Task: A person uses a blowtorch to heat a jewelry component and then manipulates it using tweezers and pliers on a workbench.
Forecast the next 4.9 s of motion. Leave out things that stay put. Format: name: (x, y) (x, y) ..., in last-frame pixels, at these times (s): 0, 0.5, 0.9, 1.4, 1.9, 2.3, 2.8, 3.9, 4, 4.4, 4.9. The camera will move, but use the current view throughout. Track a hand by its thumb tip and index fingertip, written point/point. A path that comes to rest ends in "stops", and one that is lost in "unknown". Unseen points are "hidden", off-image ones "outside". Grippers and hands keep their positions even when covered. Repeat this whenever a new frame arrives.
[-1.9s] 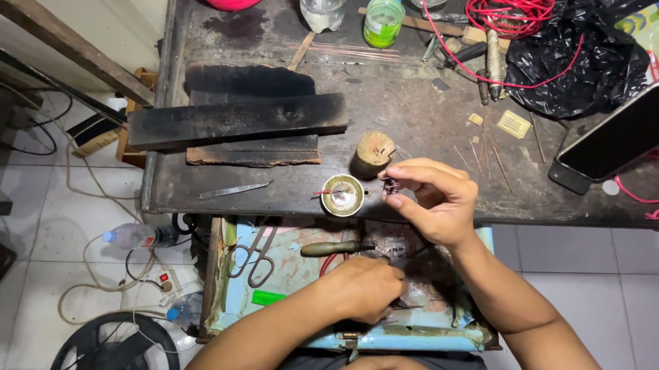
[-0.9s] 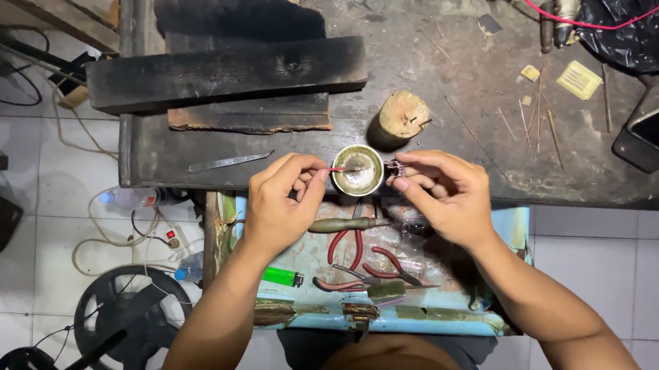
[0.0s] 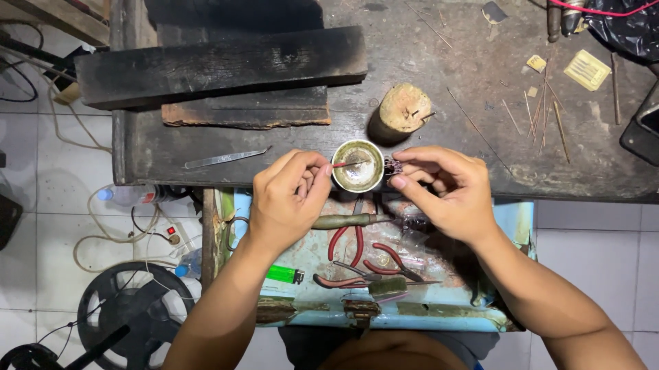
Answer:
small metal jewelry component: (392, 166) (392, 179) (391, 181) (391, 181) (399, 165) (403, 159) (401, 159) (398, 162) (398, 162) (397, 168) (397, 171)
thin red-handled applicator: (346, 164) (354, 177) (354, 178) (354, 178) (342, 166) (340, 159) (342, 159) (345, 165) (346, 165) (351, 174) (360, 178)
left hand: (323, 165)/(325, 170) (328, 178)/(330, 178) (330, 179)/(332, 178) (331, 179)/(334, 178) (319, 166)/(321, 170) (319, 162)/(319, 166) (320, 162)/(321, 166) (325, 166)/(326, 170) (326, 166)/(328, 171) (332, 176)/(335, 178) (340, 181)/(343, 180)
right hand: (395, 179)/(400, 156) (394, 187)/(397, 169) (392, 189)/(395, 173) (393, 189)/(396, 172) (401, 173)/(405, 156) (409, 166)/(413, 148) (406, 170)/(411, 147) (401, 173)/(408, 152) (401, 173)/(408, 151) (399, 177)/(408, 159) (398, 179)/(407, 162)

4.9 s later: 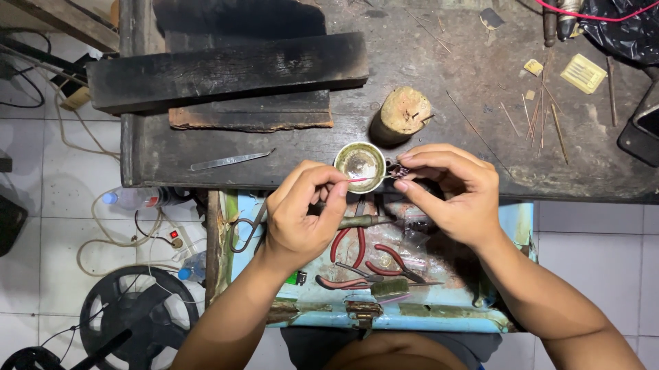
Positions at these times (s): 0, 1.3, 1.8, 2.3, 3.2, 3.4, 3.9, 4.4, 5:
small metal jewelry component: (397, 172) (397, 177) (403, 176) (282, 46) (273, 56) stops
thin red-handled applicator: (360, 179) (346, 166) stops
light blue workbench drawer: (368, 265) (368, 265) (366, 271) (364, 251) (358, 228) (359, 224) (371, 222) stops
left hand: (341, 181)/(344, 180) (322, 166)/(318, 161) (359, 339)/(345, 309) (335, 301)/(345, 289) (324, 241)/(343, 233) (328, 232)/(343, 225) (13, 139)/(12, 135) (56, 129)/(73, 127) (112, 297)/(124, 273)
right hand: (398, 179)/(407, 162) (401, 186)/(404, 166) (412, 189)/(409, 161) (289, 51)/(276, 39) (283, 58)/(259, 45) (291, 38)/(267, 18) (568, 37)/(559, 32) (437, 225)/(423, 222) (205, 300)/(191, 287)

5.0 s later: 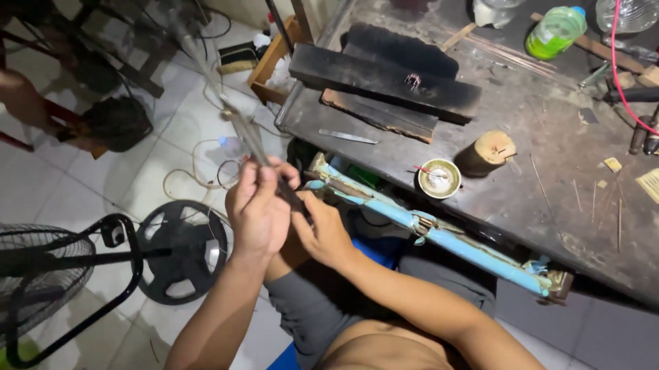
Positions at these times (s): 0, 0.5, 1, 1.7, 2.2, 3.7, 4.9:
metal blowtorch: (252, 144) (277, 124) (266, 135) (428, 174) (454, 191) (416, 191) (371, 171)
green lighter: hidden hidden hidden hidden (367, 192) (412, 137) hidden
left hand: (264, 170)/(273, 162) (301, 165)/(308, 159) (307, 174)/(314, 170) (353, 186)/(364, 176) (374, 202)/(365, 188) (408, 109)/(425, 142) (365, 195)/(372, 198)
right hand: (295, 212)/(291, 199) (317, 214)/(317, 209) (326, 210)/(323, 207) (403, 221)/(386, 213) (428, 236)/(431, 210) (392, 242)/(423, 200) (356, 227)/(382, 179)

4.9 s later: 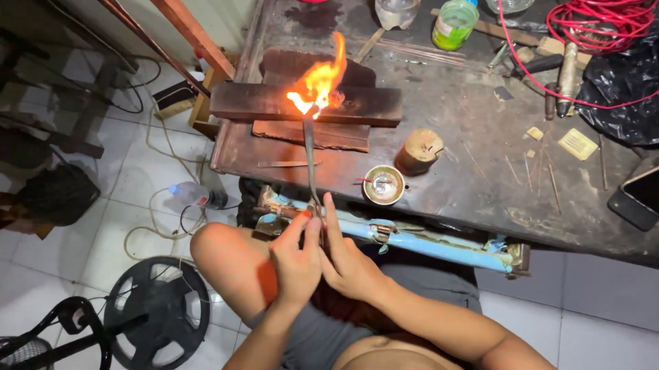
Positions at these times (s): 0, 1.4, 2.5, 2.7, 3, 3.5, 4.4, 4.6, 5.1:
left hand: (311, 222)/(320, 222) (316, 227)/(306, 213) stops
right hand: (314, 254)/(327, 199) (325, 280)/(323, 274) (328, 278)/(327, 270) (329, 279)/(327, 269) (330, 280)/(326, 264) (330, 278)/(328, 266) (331, 278)/(330, 262) (332, 278)/(330, 261) (376, 277)/(361, 256)

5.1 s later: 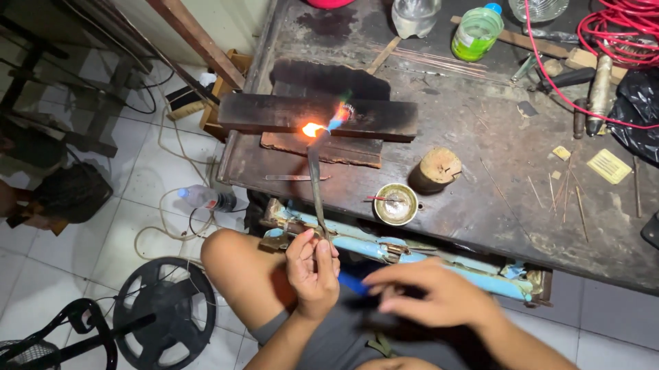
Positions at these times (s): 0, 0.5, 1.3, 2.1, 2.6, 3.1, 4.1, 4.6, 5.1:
right hand: (382, 304)/(367, 280) (444, 184)/(460, 156) (445, 182)/(461, 156) stops

